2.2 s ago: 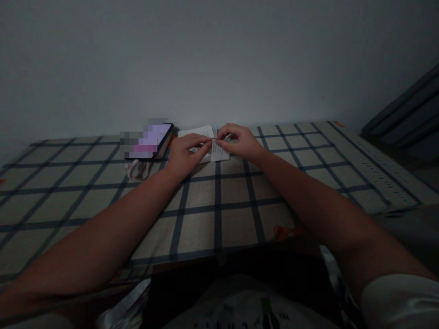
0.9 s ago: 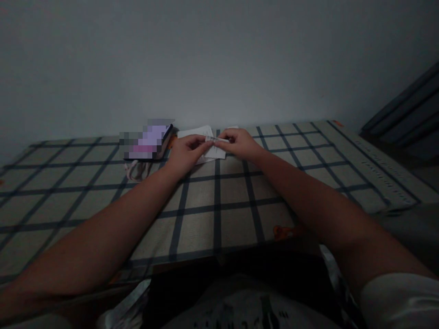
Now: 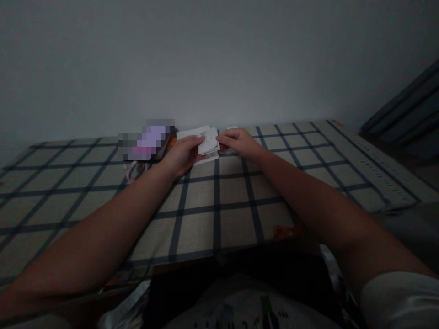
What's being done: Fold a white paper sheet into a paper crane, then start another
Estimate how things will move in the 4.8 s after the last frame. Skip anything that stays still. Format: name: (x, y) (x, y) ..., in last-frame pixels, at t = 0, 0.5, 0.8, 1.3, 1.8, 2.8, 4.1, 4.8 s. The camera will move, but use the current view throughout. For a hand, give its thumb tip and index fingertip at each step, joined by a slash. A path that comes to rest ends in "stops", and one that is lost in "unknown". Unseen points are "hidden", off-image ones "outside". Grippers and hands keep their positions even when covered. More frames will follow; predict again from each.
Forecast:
left hand: (206, 138)/(208, 139) (209, 137)/(205, 145) (204, 133)/(201, 141) (205, 133)/(204, 140) (215, 145)/(212, 149) (211, 141)/(213, 144) (204, 134)/(208, 137) (206, 136)/(211, 137)
right hand: (214, 139)/(220, 148) (213, 147)/(220, 152) (214, 150)/(221, 154) (214, 147)/(221, 151) (214, 140)/(221, 146) (216, 140)/(221, 143) (217, 139)/(222, 143) (221, 134)/(226, 138)

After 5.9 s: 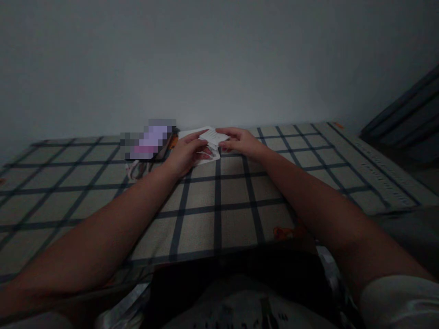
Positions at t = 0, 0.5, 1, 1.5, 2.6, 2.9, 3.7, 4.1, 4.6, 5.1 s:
folded white origami paper: (214, 139) (214, 140) (214, 140) (214, 141) (214, 149) (211, 148) (210, 148) (210, 148) (210, 150) (213, 151)
left hand: (209, 144)/(212, 132) (209, 147)/(211, 132) (214, 149)/(211, 129) (214, 151)/(212, 130) (218, 151)/(213, 138) (214, 149)/(212, 136) (214, 145)/(215, 143) (213, 146)/(215, 144) (215, 147)/(216, 145) (216, 148)/(213, 148)
right hand: (219, 146)/(214, 132) (219, 147)/(213, 134) (219, 146)/(214, 133) (219, 144)/(214, 134) (219, 147)/(213, 145) (218, 145)/(216, 146) (219, 141)/(216, 142) (221, 143)/(216, 143) (219, 148)/(216, 145) (216, 150)/(216, 147)

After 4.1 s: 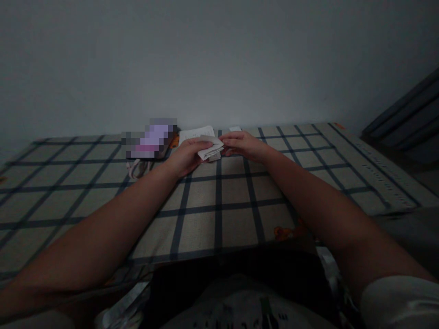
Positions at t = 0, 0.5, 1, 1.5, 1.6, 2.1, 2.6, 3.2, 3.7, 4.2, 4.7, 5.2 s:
left hand: (214, 145)/(216, 144) (216, 147)/(217, 145) (217, 147)/(214, 148) (217, 153)/(215, 140) (217, 154)/(215, 141) (218, 153)/(215, 142) (220, 154)/(215, 140) (218, 150)/(212, 136) (217, 148)/(210, 133) (215, 146)/(207, 131) (213, 143)/(203, 131) (216, 153)/(214, 141)
right hand: (222, 143)/(217, 142) (220, 148)/(217, 144) (216, 149)/(217, 146) (216, 149)/(216, 146) (216, 150)/(216, 147) (215, 148)/(220, 147) (215, 148)/(218, 145) (215, 150)/(213, 138) (215, 152)/(213, 138) (214, 153)/(212, 138) (214, 155)/(209, 135) (215, 146)/(215, 143)

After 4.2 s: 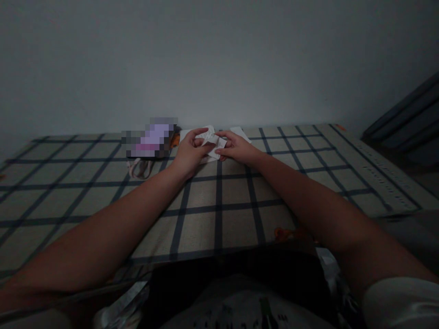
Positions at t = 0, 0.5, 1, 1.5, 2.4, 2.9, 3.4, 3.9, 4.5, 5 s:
folded white origami paper: (215, 143) (213, 143) (216, 152) (218, 158) (216, 160) (216, 159) (216, 155) (217, 148) (218, 142) (218, 146)
left hand: (216, 146)/(208, 131) (214, 143)/(204, 130) (217, 153)/(215, 141) (218, 144)/(215, 142) (217, 141)/(212, 142) (214, 138)/(212, 141) (215, 138)/(212, 142) (218, 149)/(216, 136) (211, 136)/(217, 135) (219, 142)/(217, 141)
right hand: (215, 153)/(212, 138) (215, 155)/(210, 135) (216, 146)/(216, 143) (216, 146)/(220, 149) (215, 149)/(218, 152) (214, 151)/(217, 153) (215, 149)/(219, 150) (219, 139)/(221, 140) (219, 136)/(221, 139) (217, 140)/(222, 144)

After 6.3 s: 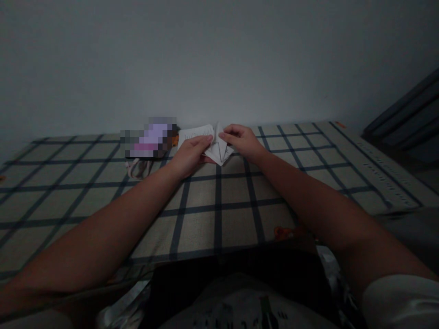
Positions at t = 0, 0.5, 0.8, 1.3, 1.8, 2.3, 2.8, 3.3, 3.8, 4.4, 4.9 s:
left hand: (214, 137)/(216, 144) (216, 141)/(216, 147) (216, 143)/(218, 150) (217, 142)/(216, 150) (216, 142)/(216, 149) (218, 144)/(215, 152) (219, 147)/(215, 155) (220, 148)/(216, 156) (219, 147)/(216, 155) (219, 144)/(219, 146) (218, 143)/(216, 135)
right hand: (217, 135)/(223, 138) (217, 135)/(220, 139) (217, 135)/(221, 138) (216, 139)/(221, 143) (216, 139)/(219, 142) (219, 136)/(222, 139) (220, 131)/(222, 138) (217, 133)/(220, 139) (220, 126)/(220, 139) (215, 138)/(222, 138) (215, 142)/(219, 140)

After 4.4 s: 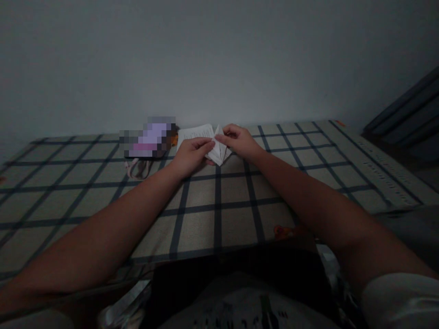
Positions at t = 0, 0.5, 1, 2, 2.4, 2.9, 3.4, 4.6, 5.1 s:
folded white origami paper: (219, 147) (218, 145) (215, 144) (215, 150) (215, 150) (216, 150) (212, 144) (211, 141) (216, 148)
left hand: (218, 143)/(218, 145) (217, 142)/(215, 134) (214, 140)/(213, 140) (218, 146)/(214, 148) (220, 148)/(216, 150) (220, 148)/(215, 150) (215, 139)/(209, 142) (210, 135)/(205, 138) (219, 144)/(214, 144)
right hand: (214, 137)/(221, 137) (214, 141)/(219, 140) (216, 138)/(219, 142) (216, 139)/(220, 141) (217, 138)/(220, 139) (217, 135)/(221, 138) (214, 142)/(218, 137) (213, 155)/(208, 131) (215, 141)/(221, 142)

